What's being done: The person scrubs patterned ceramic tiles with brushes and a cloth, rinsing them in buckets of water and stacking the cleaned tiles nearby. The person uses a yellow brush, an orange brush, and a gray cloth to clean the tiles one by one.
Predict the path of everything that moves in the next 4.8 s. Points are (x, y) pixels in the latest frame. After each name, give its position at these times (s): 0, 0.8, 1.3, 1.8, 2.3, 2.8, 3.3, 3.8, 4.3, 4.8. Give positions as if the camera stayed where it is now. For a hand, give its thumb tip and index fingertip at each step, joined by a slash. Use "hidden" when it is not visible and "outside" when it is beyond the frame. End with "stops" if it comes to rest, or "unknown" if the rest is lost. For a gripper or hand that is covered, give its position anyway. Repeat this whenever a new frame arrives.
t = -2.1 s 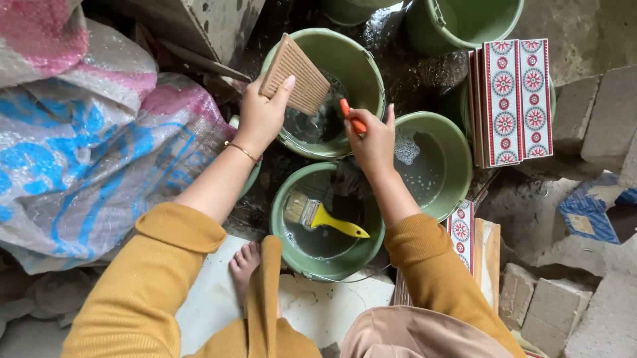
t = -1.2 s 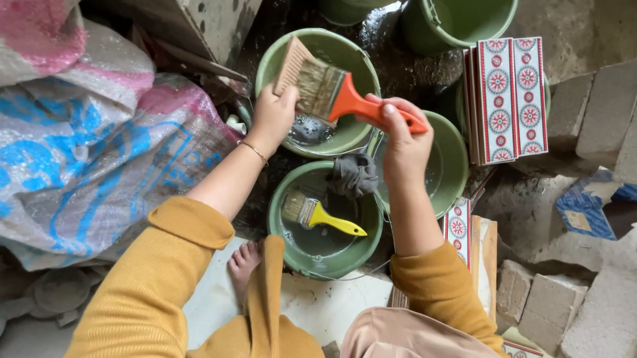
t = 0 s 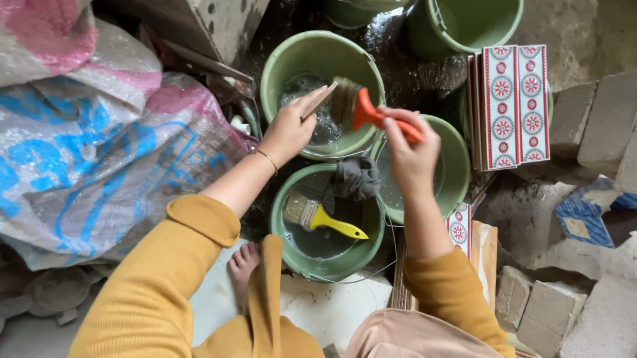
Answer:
red and white patterned ceramic tile: (317, 100) (317, 99) (318, 99) (319, 99) (324, 107) (316, 113) (314, 104) (320, 96) (318, 85) (298, 90)
orange-handled brush: (368, 111) (375, 108) (342, 116) (378, 96) (342, 101) (342, 116) (355, 120) (370, 106) (335, 117) (337, 125)
left hand: (311, 117)/(324, 91) (317, 115)/(325, 96) (306, 113)/(312, 101) (312, 113)/(319, 99) (315, 111)/(335, 76) (314, 118)/(308, 105) (300, 111)/(301, 107) (299, 93)/(296, 91) (271, 81)/(277, 86) (251, 86)/(262, 88)
right hand: (385, 121)/(382, 117) (396, 139)/(391, 138) (361, 144)/(359, 144) (387, 125)/(385, 121) (354, 115)/(352, 107) (354, 125)/(352, 119) (378, 126)/(374, 120) (386, 115)/(382, 109) (367, 143)/(358, 140) (349, 125)/(350, 116)

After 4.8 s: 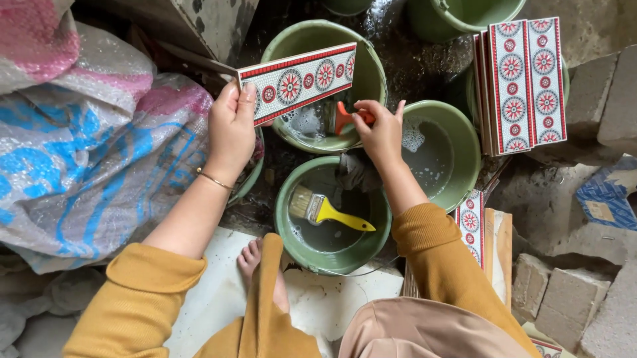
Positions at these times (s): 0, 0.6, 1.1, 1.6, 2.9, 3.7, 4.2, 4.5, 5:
red and white patterned ceramic tile: (298, 84) (315, 96) (368, 141) (361, 181) (363, 197) (363, 194) (356, 194) (363, 197) (370, 195)
gray cloth: (355, 171) (360, 181) (407, 219) (335, 272) hidden hidden hidden hidden hidden
left hand: (249, 83)/(260, 84) (265, 100)/(273, 98) (314, 122)/(324, 135) (309, 179)/(318, 178) (303, 210)/(312, 206) (289, 207)/(314, 199) (320, 212)/(310, 205) (337, 237)/(307, 195) (329, 224)/(320, 194)
right hand: (354, 117)/(354, 107) (349, 192)/(356, 157) (406, 191)/(400, 181) (332, 257)/(329, 250) (343, 222)/(333, 208) (337, 214)/(333, 195) (357, 205)/(356, 187) (349, 214)/(345, 196) (333, 228)/(326, 210)

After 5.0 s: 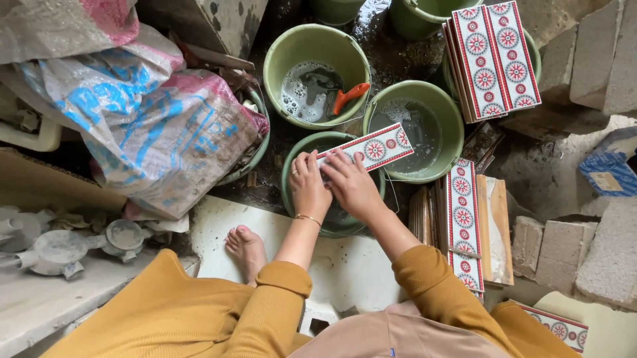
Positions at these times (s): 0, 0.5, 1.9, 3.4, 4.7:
red and white patterned ceramic tile: (358, 154) (358, 156) (335, 155) stops
gray cloth: hidden hidden (326, 214) (356, 152) (360, 156)
left hand: (325, 184)/(315, 154) (322, 186)/(317, 151) (299, 177)/(306, 166) (352, 174)/(365, 156) (357, 168)/(366, 157)
right hand: (328, 183)/(320, 166) (332, 177)/(321, 156) (332, 220)/(325, 205) (373, 165)/(384, 141) (374, 167)/(384, 142)

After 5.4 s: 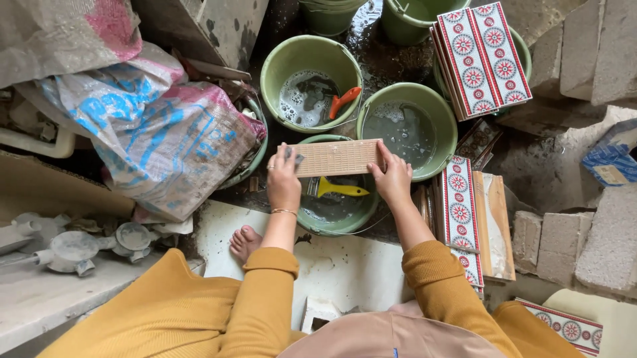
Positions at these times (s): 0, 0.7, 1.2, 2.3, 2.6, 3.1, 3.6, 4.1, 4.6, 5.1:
gray cloth: (293, 157) (303, 150) (364, 157) (344, 155) (365, 150) (403, 156) (391, 157) (349, 145) (392, 136) (329, 210)
left hand: (289, 168)/(294, 151) (305, 165)/(313, 149) (341, 181)/(340, 137) (342, 181)/(335, 146) (342, 180)/(335, 146) (340, 182)/(336, 146) (334, 180)/(341, 152) (332, 159)/(336, 153) (330, 154)/(334, 146) (328, 152)/(335, 138)
right hand: (369, 167)/(380, 142) (369, 168)/(378, 143) (379, 162)/(383, 133) (342, 165)/(334, 159) (365, 157)/(355, 154) (406, 162)/(402, 147) (396, 164)/(386, 156) (356, 156)/(344, 147) (395, 146)/(391, 129) (331, 217)/(326, 211)

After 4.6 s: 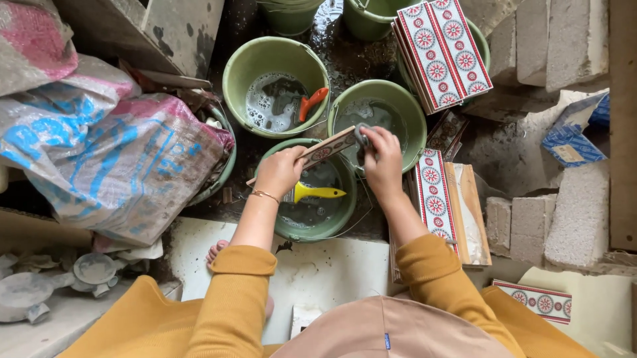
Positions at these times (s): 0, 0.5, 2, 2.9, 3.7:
red and white patterned ceramic tile: (307, 156) (303, 157) (290, 154) (294, 154) (287, 158)
gray cloth: (363, 136) (309, 215) (328, 133) hidden (325, 126)
left hand: (303, 160)/(307, 151) (301, 158)/(307, 142) (279, 154)/(280, 139) (273, 129)/(284, 144) (295, 176)/(280, 142)
right hand: (368, 146)/(361, 130) (311, 222)/(306, 216) (330, 156)/(324, 136) (256, 205)/(252, 203) (328, 149)/(318, 133)

